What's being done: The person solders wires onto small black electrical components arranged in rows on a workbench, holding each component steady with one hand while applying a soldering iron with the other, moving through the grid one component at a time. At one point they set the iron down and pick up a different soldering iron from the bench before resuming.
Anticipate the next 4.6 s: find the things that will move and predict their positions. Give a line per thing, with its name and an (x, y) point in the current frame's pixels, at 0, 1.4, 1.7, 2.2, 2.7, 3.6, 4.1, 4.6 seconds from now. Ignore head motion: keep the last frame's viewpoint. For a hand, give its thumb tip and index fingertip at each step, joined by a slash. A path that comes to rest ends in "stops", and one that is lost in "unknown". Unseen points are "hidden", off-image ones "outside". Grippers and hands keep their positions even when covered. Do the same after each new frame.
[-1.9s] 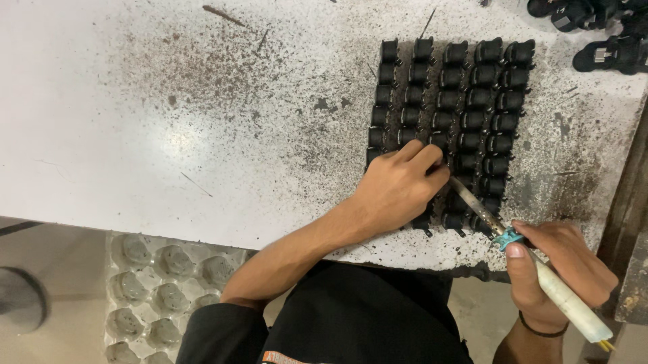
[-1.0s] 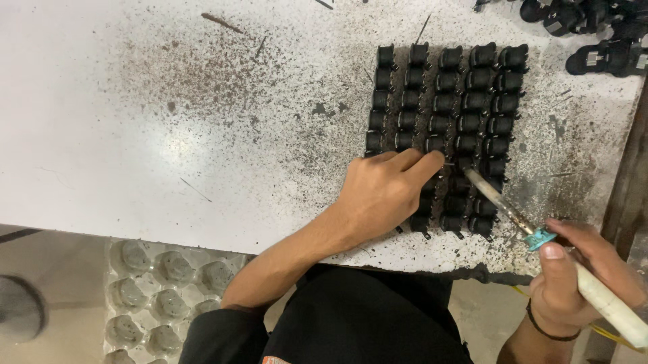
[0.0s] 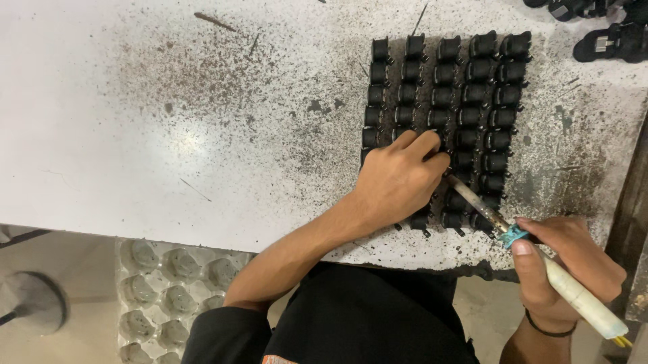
white soldering iron with teal collar: (533, 253) (568, 226) (568, 220) (558, 210) (550, 202) (580, 194) (570, 180) (563, 170)
thin solder wire: (447, 167) (455, 130) (460, 139) (467, 135) (470, 135) (467, 118) (471, 115) (469, 109)
left hand: (435, 170)/(435, 167) (436, 125)/(450, 113) (438, 142)/(445, 133) (445, 151)/(449, 139) (446, 149)/(452, 138) (443, 130)/(452, 116) (453, 132)/(455, 122) (451, 125)/(455, 114)
right hand: (520, 232)/(528, 223) (554, 218)/(570, 201) (554, 214)/(570, 200) (542, 209)/(559, 188) (533, 194)/(548, 174) (570, 193)/(580, 175) (555, 184)/(572, 167) (541, 160)/(559, 145)

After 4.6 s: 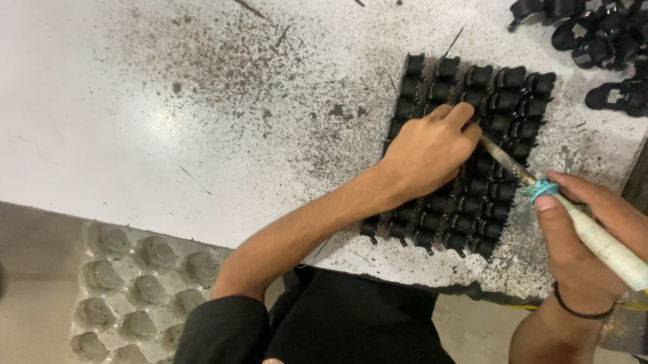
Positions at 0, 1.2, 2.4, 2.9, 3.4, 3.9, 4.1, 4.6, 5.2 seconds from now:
white soldering iron with teal collar: (559, 204) (575, 198) (575, 177) (590, 163) (584, 160) (584, 152) (585, 151) (604, 149) (611, 358)
thin solder wire: (479, 133) (487, 123) (487, 116) (489, 91) (491, 96) (490, 94) (492, 95) (488, 85) (445, 194)
left hand: (458, 146)/(465, 136) (463, 127)/(473, 120) (463, 130)/(473, 117) (459, 98)/(481, 80) (462, 104)/(476, 93) (460, 107)/(475, 96) (460, 109)/(477, 96) (459, 86)/(477, 70) (397, 211)/(410, 211)
right hand: (540, 192)/(558, 180) (558, 194)/(574, 177) (559, 170)/(574, 152) (578, 158)/(585, 140) (570, 151)/(582, 134) (568, 138)/(578, 122) (568, 137)/(576, 121) (591, 139)/(603, 116) outside/(604, 348)

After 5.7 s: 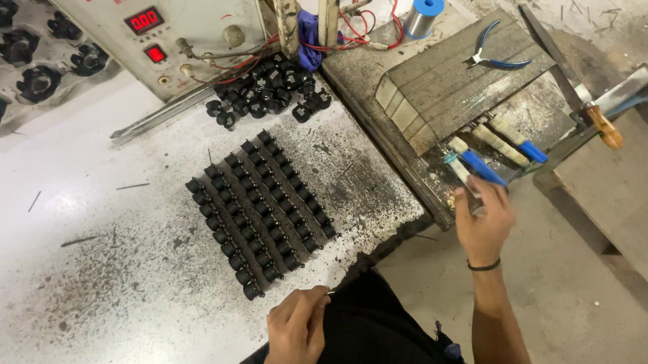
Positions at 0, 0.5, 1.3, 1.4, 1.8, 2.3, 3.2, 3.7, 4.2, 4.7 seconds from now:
soldering iron with cream taped handle: (488, 138) (488, 138) (488, 138) (488, 138) (488, 138) (488, 138) (501, 155) (515, 191) (316, 267) (379, 275)
blue soldering iron with long taped collar: (509, 132) (509, 132) (509, 132) (509, 132) (504, 132) (553, 184) (507, 143) (507, 143) (507, 143) hidden
thin solder wire: (329, 292) (340, 293) (350, 297) (349, 296) (353, 298) (364, 302) (354, 296) (360, 298) (354, 285) (365, 332)
left hand: (321, 299)/(325, 290) (334, 298)/(336, 290) (342, 302)/(345, 294) (341, 302)/(344, 293) (343, 305)/(346, 295) (355, 307)/(359, 298) (349, 302)/(350, 293) (355, 304)/(357, 294) (345, 287)/(351, 281) (348, 328)/(357, 319)
right hand: (456, 191)/(465, 178) (474, 171)/(489, 165) (496, 167)/(499, 159) (498, 152)/(499, 139) (503, 135)/(515, 126) (551, 201)/(567, 195) (504, 169)/(518, 165) (538, 210)/(539, 211) (368, 303)/(363, 282) (432, 278)/(401, 257)

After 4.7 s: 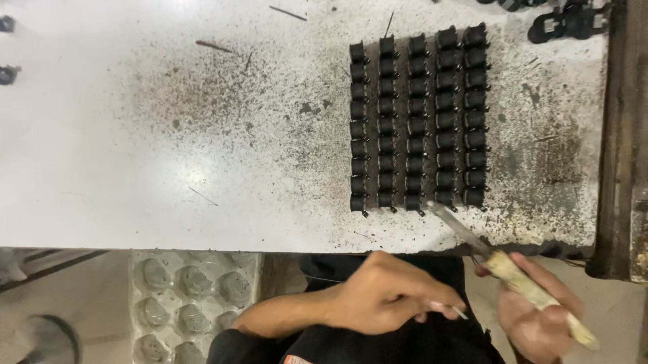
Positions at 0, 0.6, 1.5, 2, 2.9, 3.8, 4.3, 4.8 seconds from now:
soldering iron with cream taped handle: (509, 273) (479, 296) (492, 279) (485, 280) (500, 261) (485, 250) (506, 238) (471, 224)
thin solder wire: (459, 312) (398, 220) (399, 201) (413, 208) (411, 191) (414, 187) (408, 169) (416, 165)
left hand: (441, 296)/(456, 296) (375, 236)/(389, 217) (380, 216)/(387, 188) (401, 228)/(404, 210) (397, 210)/(401, 187) (404, 209)/(406, 191) (394, 185)/(396, 166) (405, 190)/(410, 173)
right hand: (547, 304)/(516, 256) (486, 317)/(499, 293) (504, 294)/(517, 277) (493, 299)/(509, 280) (518, 283)/(531, 265) (502, 278)/(512, 254) (527, 257)/(537, 244) (485, 256)/(482, 231)

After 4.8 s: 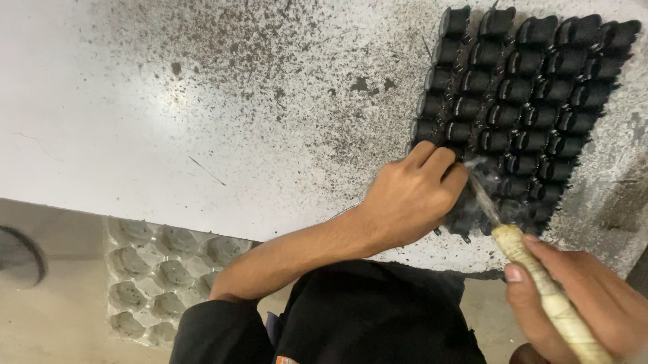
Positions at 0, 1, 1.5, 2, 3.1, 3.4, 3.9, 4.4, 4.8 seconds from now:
soldering iron with cream taped handle: (518, 253) (523, 235) (560, 217) (547, 207) (574, 173) (596, 162) (597, 150) (596, 148) (593, 140)
thin solder wire: (465, 165) (474, 143) (477, 123) (479, 121) (498, 100) (502, 89) (506, 68) (511, 73) (515, 76)
left hand: (443, 189)/(454, 172) (450, 168)/(458, 154) (462, 119)/(477, 98) (452, 143)/(462, 130) (470, 110)/(474, 103) (467, 119)/(494, 88) (473, 74)/(484, 61) (481, 80)/(484, 72) (485, 86)/(494, 75)
right hand: (514, 279)/(519, 254) (517, 255)/(529, 227) (575, 224)/(582, 213) (546, 213)/(569, 194) (578, 181)/(595, 162) (610, 163)/(617, 145) (610, 159)/(616, 147) (606, 160)/(615, 143) (600, 149)/(608, 129)

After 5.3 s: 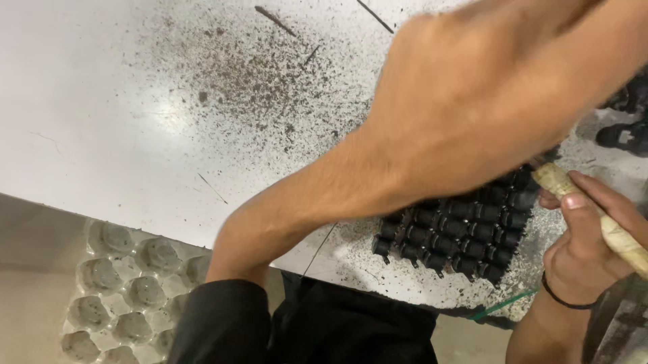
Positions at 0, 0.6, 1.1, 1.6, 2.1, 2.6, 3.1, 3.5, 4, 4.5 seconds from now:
soldering iron with cream taped handle: (563, 186) (558, 179) (563, 171) (534, 169) (528, 162) (530, 158) (564, 171) (560, 168) (526, 202) (512, 187)
thin solder wire: (487, 129) (488, 115) (490, 110) (453, 106) (461, 107) (457, 102) (484, 101) (491, 107) (431, 120) (445, 124)
left hand: (541, 59)/(574, 38) (465, 117)/(474, 108) (462, 118)/(480, 99) (427, 111)/(440, 100) (435, 118)/(443, 109) (440, 109)/(447, 97) (457, 108)/(473, 98) (464, 117)/(472, 107) (409, 132)/(422, 119) (421, 137)/(435, 123)
right hand: (572, 198)/(576, 181) (566, 187)/(571, 172) (575, 177)/(582, 159) (540, 166)/(544, 156) (535, 156)/(543, 139) (542, 157)/(546, 140) (575, 182)/(578, 164) (568, 175)/(571, 156) (536, 206)/(537, 195) (516, 185)/(522, 172)

